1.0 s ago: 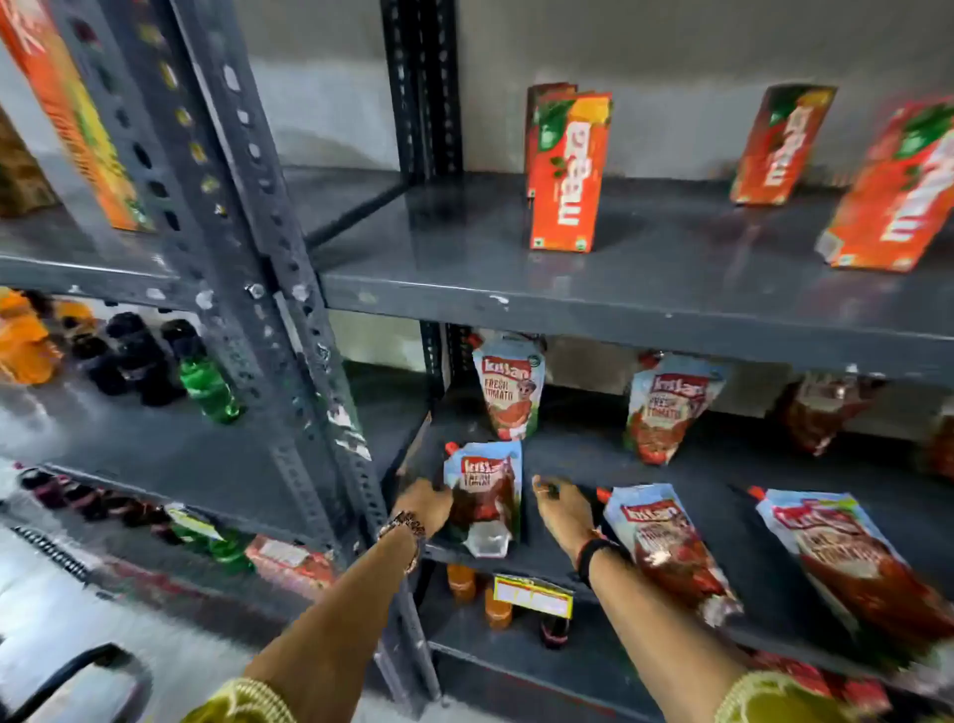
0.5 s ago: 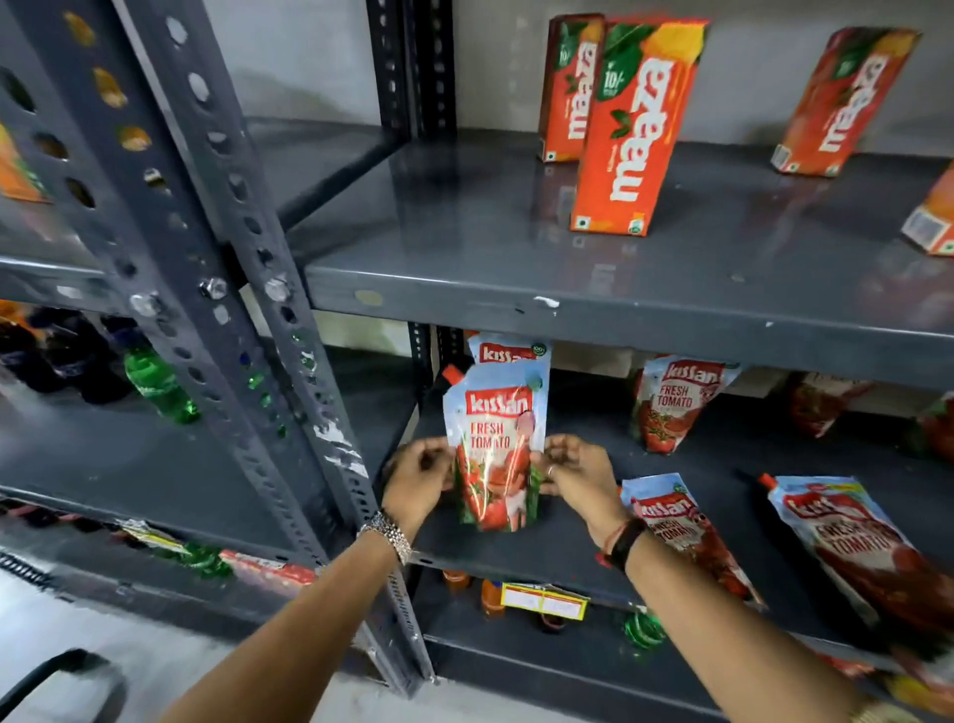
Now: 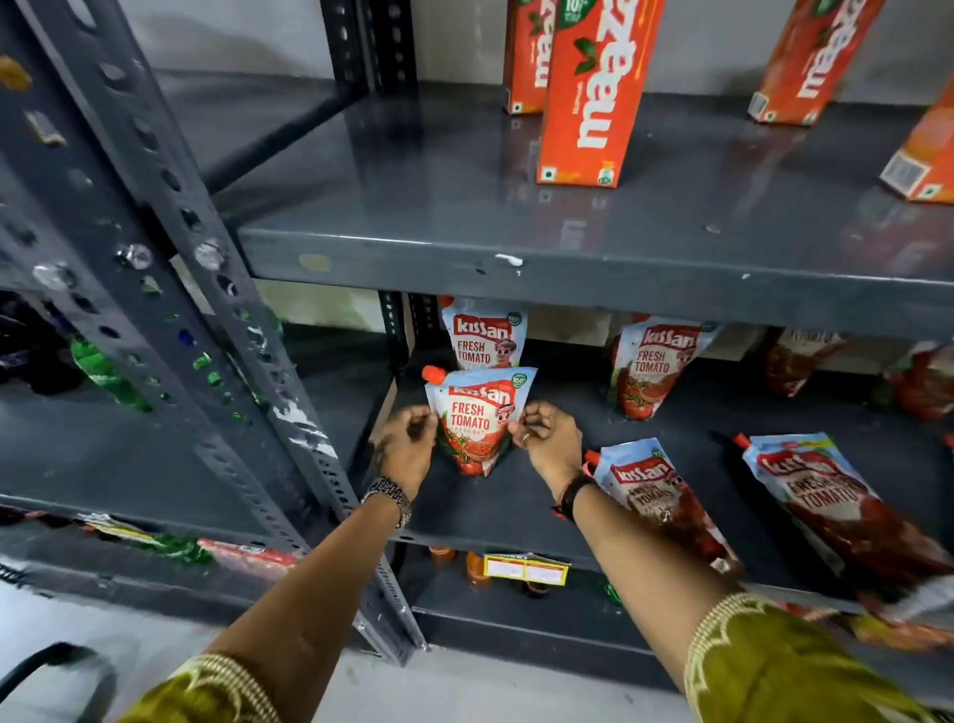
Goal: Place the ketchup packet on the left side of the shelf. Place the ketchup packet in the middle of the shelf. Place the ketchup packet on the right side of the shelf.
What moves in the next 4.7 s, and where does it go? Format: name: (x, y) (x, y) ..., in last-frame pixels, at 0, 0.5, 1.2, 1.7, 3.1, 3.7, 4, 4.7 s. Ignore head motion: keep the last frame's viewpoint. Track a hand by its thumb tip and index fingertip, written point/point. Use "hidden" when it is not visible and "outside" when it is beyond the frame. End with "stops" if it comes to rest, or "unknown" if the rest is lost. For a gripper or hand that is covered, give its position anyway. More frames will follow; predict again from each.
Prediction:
small Kissan ketchup pouch: (660, 499) (658, 510) (677, 411) (664, 438) stops
large Kissan ketchup pouch: (835, 514) (835, 514) (835, 514) (828, 512) (885, 426) stops
left hand: (433, 420)/(432, 417) (565, 505)/(574, 512) (627, 419)/(623, 414) (622, 486)/(622, 482) (814, 466)/(811, 460) outside outside outside
right hand: (510, 429)/(515, 422) (686, 491)/(690, 500) (711, 419)/(720, 419) (817, 466)/(812, 448) outside outside outside outside

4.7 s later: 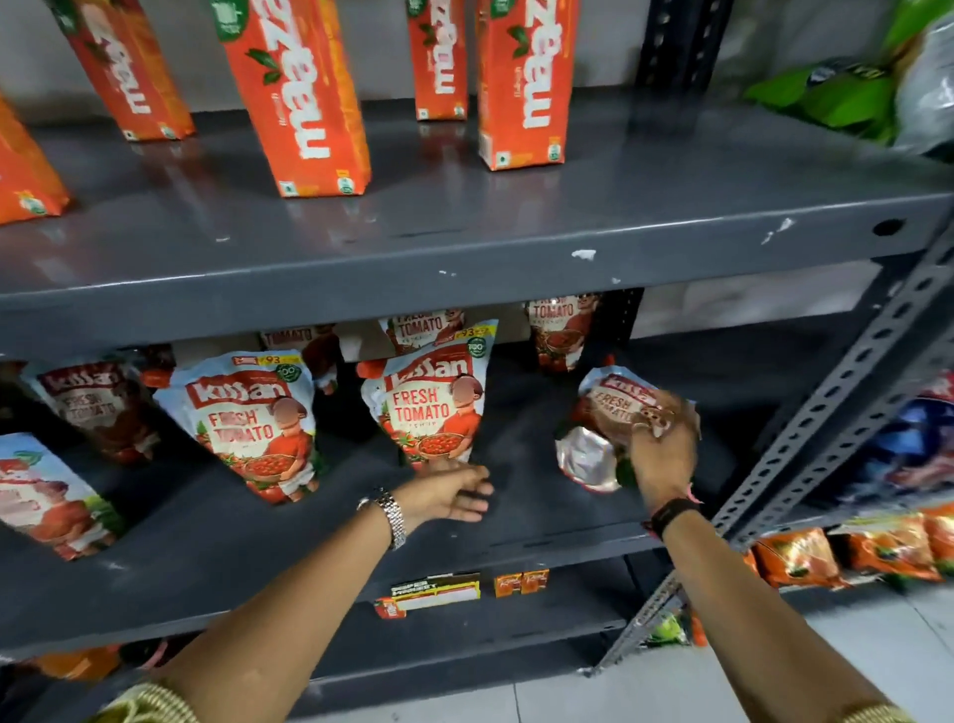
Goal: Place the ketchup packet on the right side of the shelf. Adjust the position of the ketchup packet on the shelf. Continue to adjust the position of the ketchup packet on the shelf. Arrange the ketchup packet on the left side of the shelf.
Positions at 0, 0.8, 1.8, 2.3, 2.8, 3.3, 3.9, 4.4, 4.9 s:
small Kissan ketchup pouch: (48, 499) (48, 499) (48, 499) (48, 499) (48, 499) (48, 499) (48, 499) (48, 499) (24, 483)
large Kissan ketchup pouch: (249, 425) (249, 425) (249, 425) (249, 425) (249, 425) (249, 425) (261, 420) (270, 420) (270, 420)
large Kissan ketchup pouch: (432, 400) (432, 400) (432, 400) (432, 400) (447, 397) (455, 398) stops
large Kissan ketchup pouch: (619, 425) (611, 386) (611, 375) stops
left hand: (485, 473)/(491, 479) (577, 403)/(576, 397) (568, 408)/(551, 387) (379, 415)/(382, 407) (381, 392)/(398, 392) (160, 456)/(178, 466) (178, 415)/(223, 412) (26, 583)/(55, 576) outside
right hand: (635, 422)/(649, 403) (664, 398)/(662, 382) (642, 418)/(640, 396) (505, 422)/(508, 392) (499, 411)/(496, 381) (329, 461)/(339, 437) (302, 448)/(305, 401) (162, 541)/(164, 513) (25, 534)/(62, 474)

